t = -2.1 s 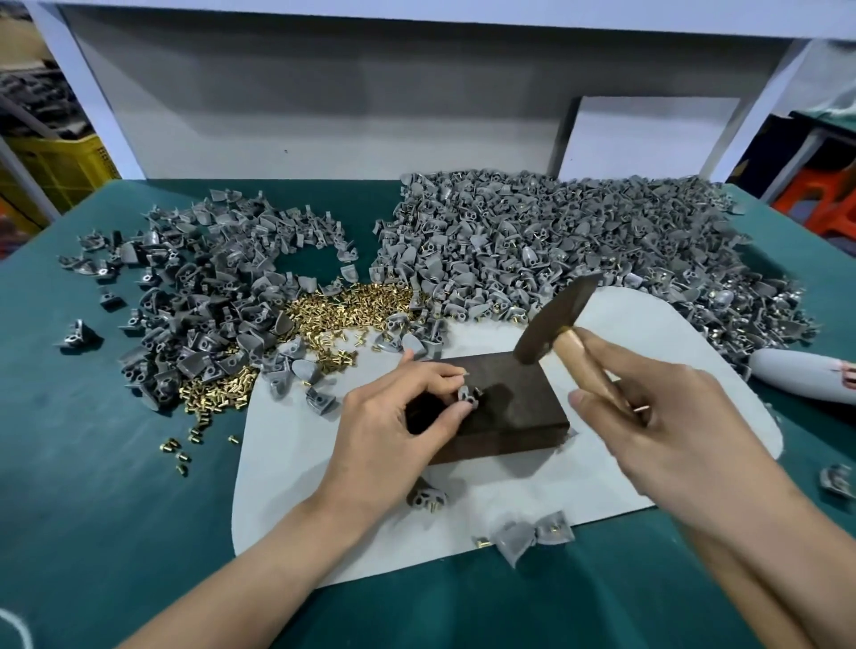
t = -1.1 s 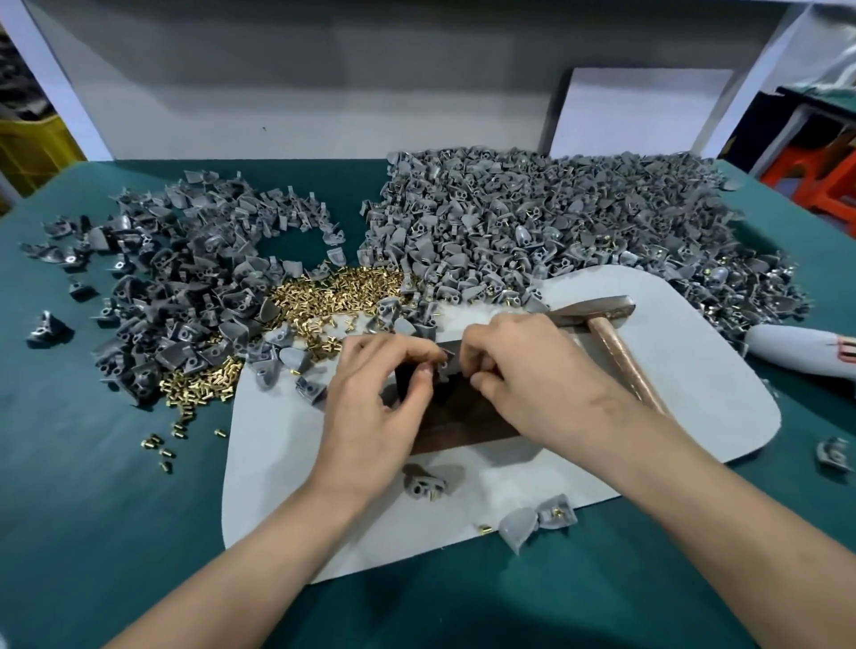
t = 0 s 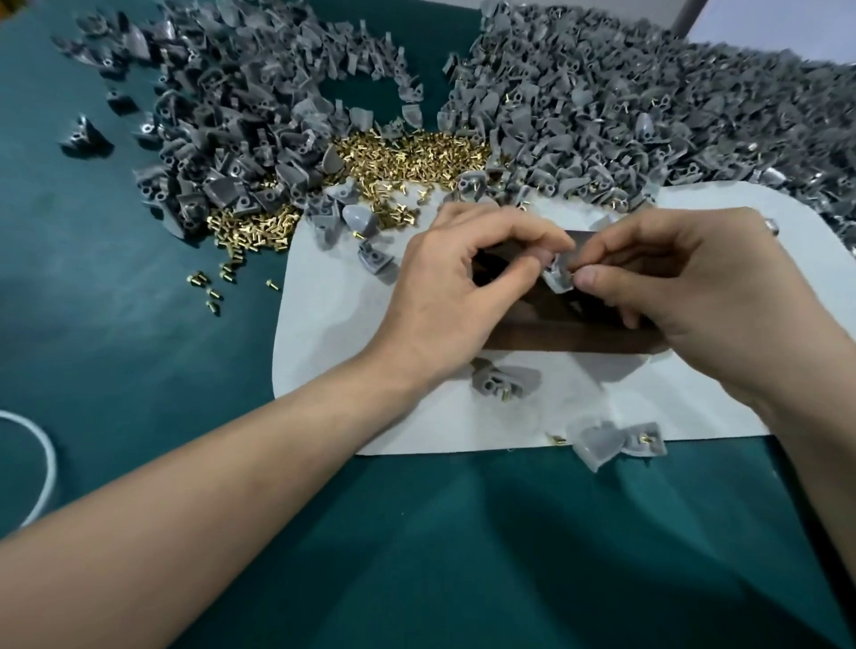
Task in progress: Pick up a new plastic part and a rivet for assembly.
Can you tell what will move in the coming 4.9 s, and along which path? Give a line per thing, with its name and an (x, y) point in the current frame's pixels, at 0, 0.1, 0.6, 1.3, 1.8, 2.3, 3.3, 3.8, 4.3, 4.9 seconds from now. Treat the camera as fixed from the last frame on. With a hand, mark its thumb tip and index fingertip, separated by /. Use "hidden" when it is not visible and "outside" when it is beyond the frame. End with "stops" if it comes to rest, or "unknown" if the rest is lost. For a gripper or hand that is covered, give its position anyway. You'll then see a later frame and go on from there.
small gray plastic part: (556, 274) (552, 279) (550, 283) (554, 284) (553, 281) (551, 281) (550, 280) (549, 268) (577, 264) (574, 260)
small brass rivet: hidden hidden hidden hidden (557, 272) (552, 274) (553, 274) (565, 263) (577, 253) (574, 250)
left hand: (543, 252)/(570, 233) (545, 250)/(567, 222) (547, 256)/(539, 240) (565, 244)/(570, 236) (559, 242)/(567, 231) (558, 242)/(566, 228) (554, 248)/(561, 235) (542, 238)/(552, 229) (566, 245)/(574, 217) (561, 254)/(573, 227)
right hand: (560, 278)/(565, 272) (555, 280)/(567, 277) (567, 265)/(556, 257) (549, 273)/(554, 274) (566, 267)/(560, 279) (556, 265)/(557, 273) (567, 259)/(555, 265) (514, 298)/(543, 262) (583, 261)/(589, 244) (577, 266)/(581, 241)

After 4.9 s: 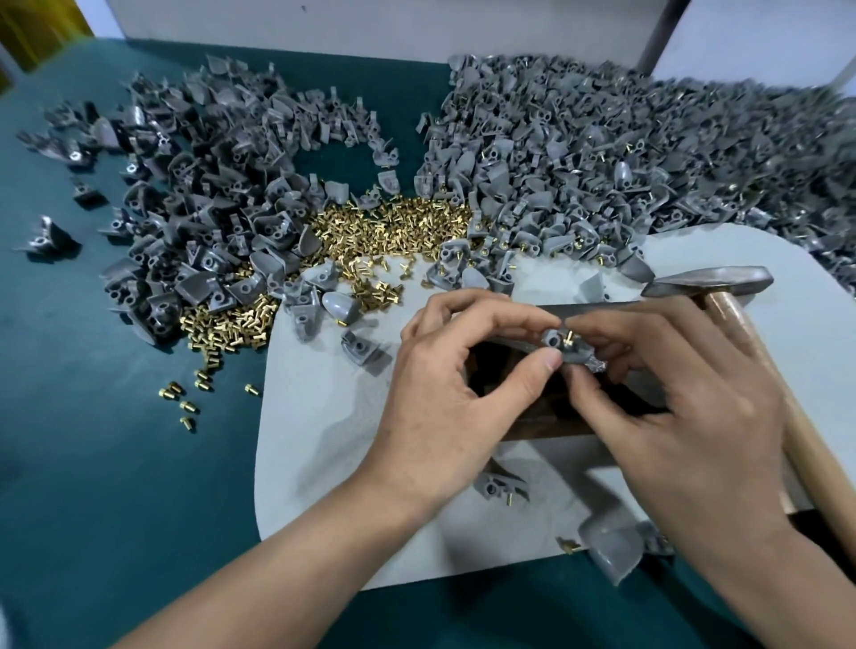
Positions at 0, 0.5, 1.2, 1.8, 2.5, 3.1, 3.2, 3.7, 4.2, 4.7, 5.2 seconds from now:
small gray plastic part: (571, 348) (573, 370) stops
small brass rivet: (570, 337) (581, 359) (579, 375) (582, 371) stops
left hand: (557, 349)/(567, 317) (557, 348)/(579, 328) (592, 390)/(594, 335) (596, 390)/(588, 335) (597, 392)/(587, 338) (598, 393)/(590, 337) stops
right hand: (575, 349)/(576, 322) (571, 362)/(577, 347) (577, 371)/(574, 353) (578, 373)/(583, 351) (574, 375)/(576, 353) (568, 373)/(580, 374) (570, 375)/(581, 374) (574, 379)/(580, 371) (584, 382)/(588, 372) (572, 373)/(587, 376) (572, 374)/(586, 376)

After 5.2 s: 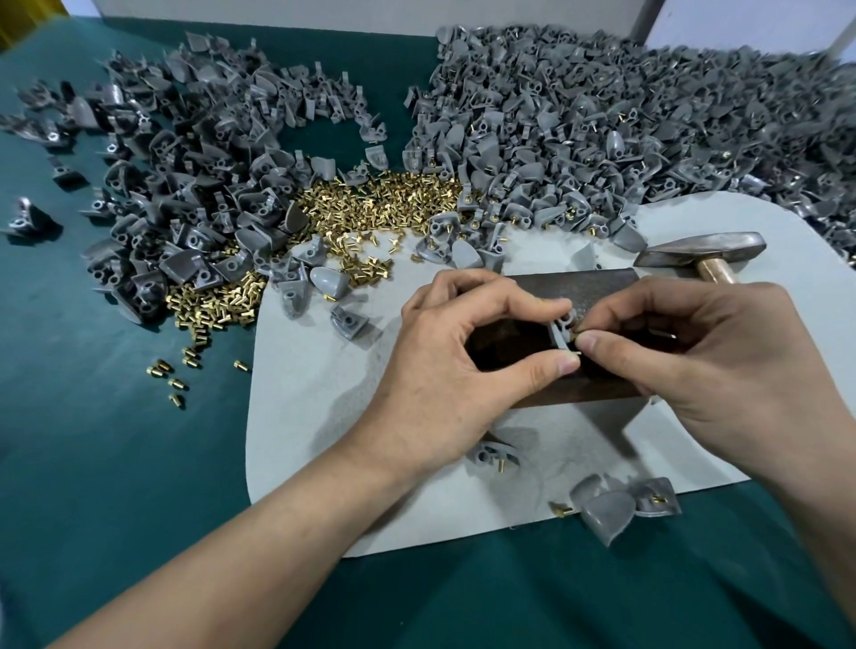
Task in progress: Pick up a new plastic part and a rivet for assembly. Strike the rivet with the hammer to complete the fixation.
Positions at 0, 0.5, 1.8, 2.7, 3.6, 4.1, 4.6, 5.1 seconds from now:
hammer with wooden handle: (717, 272) (717, 272) (717, 272) (829, 380) outside hidden outside (827, 397)
small gray plastic part: (562, 329) (563, 332) (564, 335) (575, 344) (574, 350) (575, 339) (569, 345) (567, 348)
small brass rivet: (574, 337) (573, 339) (576, 338) (585, 342) (580, 338) (577, 336) (571, 342) (617, 328)
left hand: (583, 359)/(581, 299) (587, 360)/(581, 305) (583, 365)/(574, 314) (564, 339)/(574, 311) (556, 342)/(558, 352) (559, 342)/(557, 353) (554, 341)/(549, 350) (551, 342)/(554, 347)
right hand: (561, 340)/(573, 339) (560, 343)/(570, 340) (590, 320)/(591, 318) (759, 401)/(790, 463) (727, 403)/(684, 237) (786, 415)/(760, 233) (739, 393)/(691, 245) (738, 412)/(658, 255)

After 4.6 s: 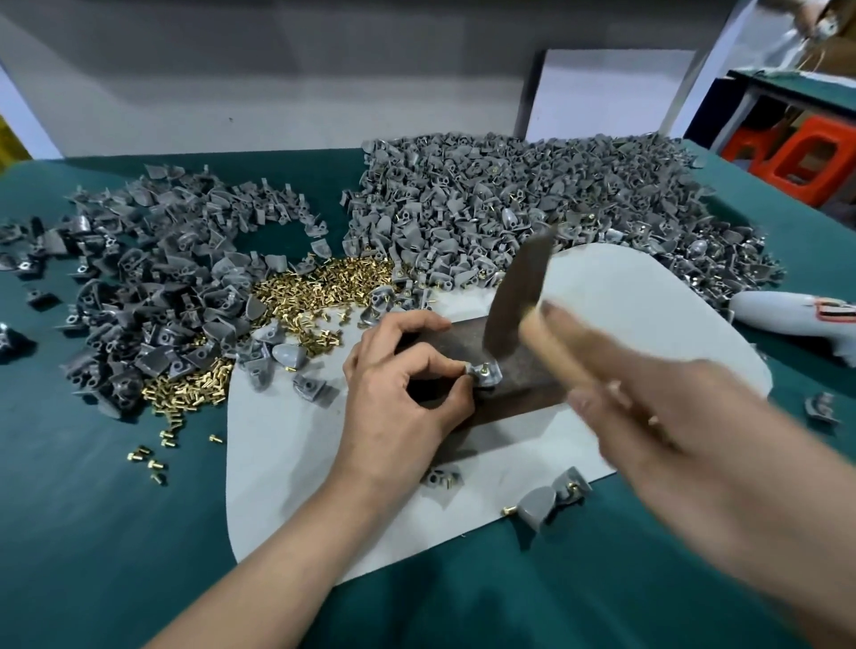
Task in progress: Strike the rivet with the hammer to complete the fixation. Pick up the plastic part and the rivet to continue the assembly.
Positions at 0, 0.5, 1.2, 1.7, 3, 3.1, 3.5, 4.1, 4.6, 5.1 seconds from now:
hammer with wooden handle: (556, 356) (546, 366) (593, 340) (582, 336) (540, 353) (546, 341) (531, 349) (532, 369) (522, 374) (605, 302)
small gray plastic part: (484, 375) (484, 378) (544, 321) (472, 339) (460, 358) (459, 357) (456, 361) (458, 358) stops
small brass rivet: (486, 372) (499, 354) (537, 304) hidden hidden (465, 356) hidden hidden hidden hidden
left hand: (474, 374)/(470, 381) (473, 376)/(473, 378) (543, 338)/(535, 352) (473, 346)/(477, 331) (471, 367)/(460, 348) (471, 366)/(460, 349) (460, 359)/(456, 355) (447, 354)/(432, 382) (448, 353)/(438, 381) (444, 353)/(446, 354)
right hand: (561, 381)/(512, 295) (565, 394)/(503, 303) (599, 346)/(579, 326) (593, 350)/(561, 320) (551, 399)/(515, 311) (576, 393)/(519, 302) (539, 370)/(509, 305) (551, 407)/(515, 322) (530, 420)/(497, 340) (617, 341)/(585, 256)

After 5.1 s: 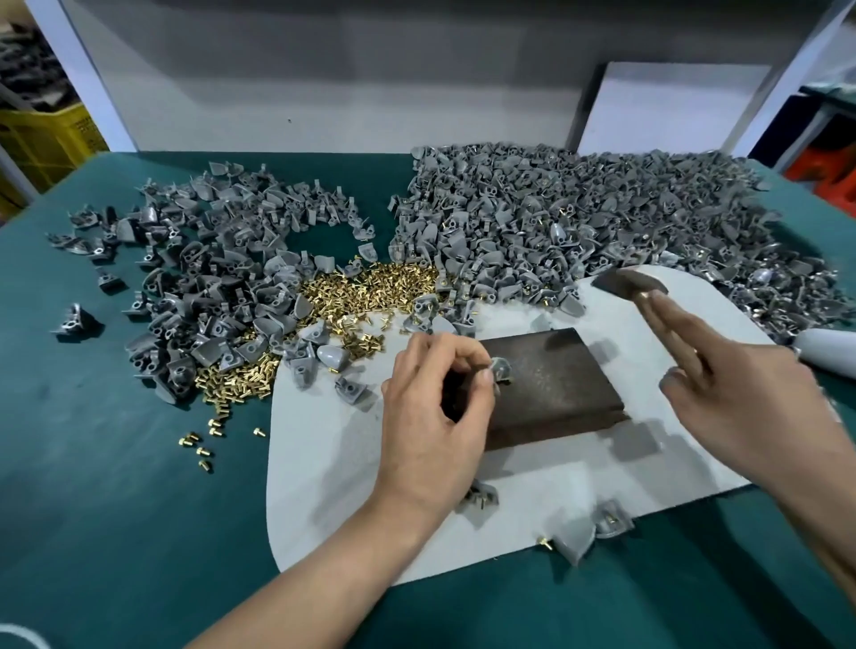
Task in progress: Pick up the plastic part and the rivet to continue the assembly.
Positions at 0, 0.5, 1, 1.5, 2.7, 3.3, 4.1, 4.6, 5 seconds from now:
hammer with wooden handle: (665, 331) (618, 310) hidden hidden hidden hidden hidden hidden hidden
small gray plastic part: (500, 371) (505, 384) (498, 383) (513, 396) (495, 371) (500, 383) (507, 382) stops
left hand: (490, 368)/(493, 370) (500, 391)/(498, 363) (496, 372)/(507, 348) (501, 373)/(503, 352) (499, 375)/(489, 342) (526, 392)/(508, 352) (520, 394)/(504, 347) stops
right hand: (673, 371)/(645, 280) (516, 396)/(503, 372) (534, 382)/(522, 372) (511, 375)/(504, 286) (497, 383)/(487, 345) (498, 409)/(495, 346) (522, 394)/(514, 352) (533, 391)/(526, 353) (527, 387)/(528, 364)

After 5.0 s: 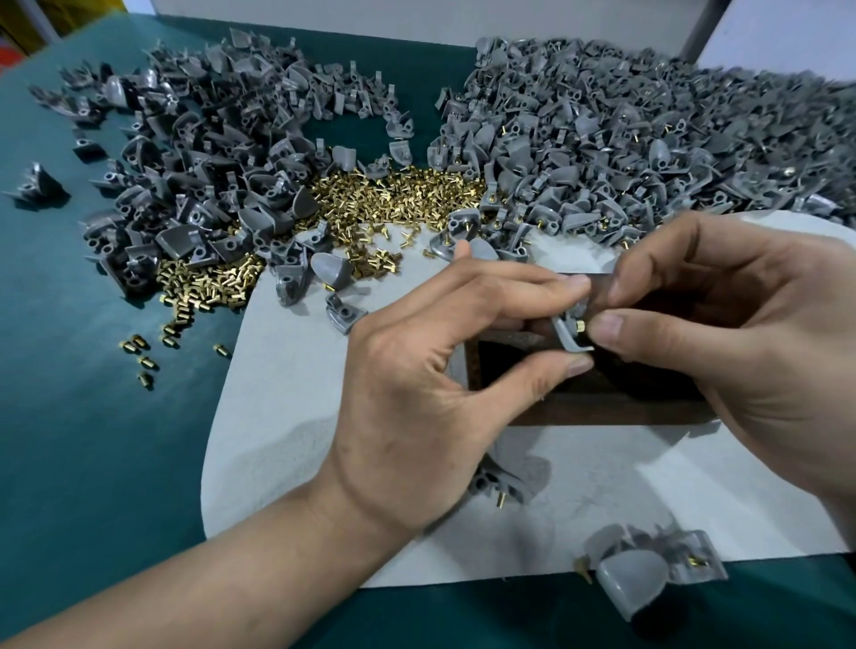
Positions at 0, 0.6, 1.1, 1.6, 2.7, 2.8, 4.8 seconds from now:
left hand: (585, 349)/(568, 270) (593, 359)/(574, 279) (593, 364)/(578, 285) (584, 356)/(558, 290) (599, 355)/(576, 293) (599, 358)/(576, 297) unknown
right hand: (610, 342)/(612, 306) (593, 341)/(605, 315) (614, 339)/(605, 310) (639, 307)/(586, 299) (585, 347)/(601, 339) (588, 348)/(602, 340) unknown

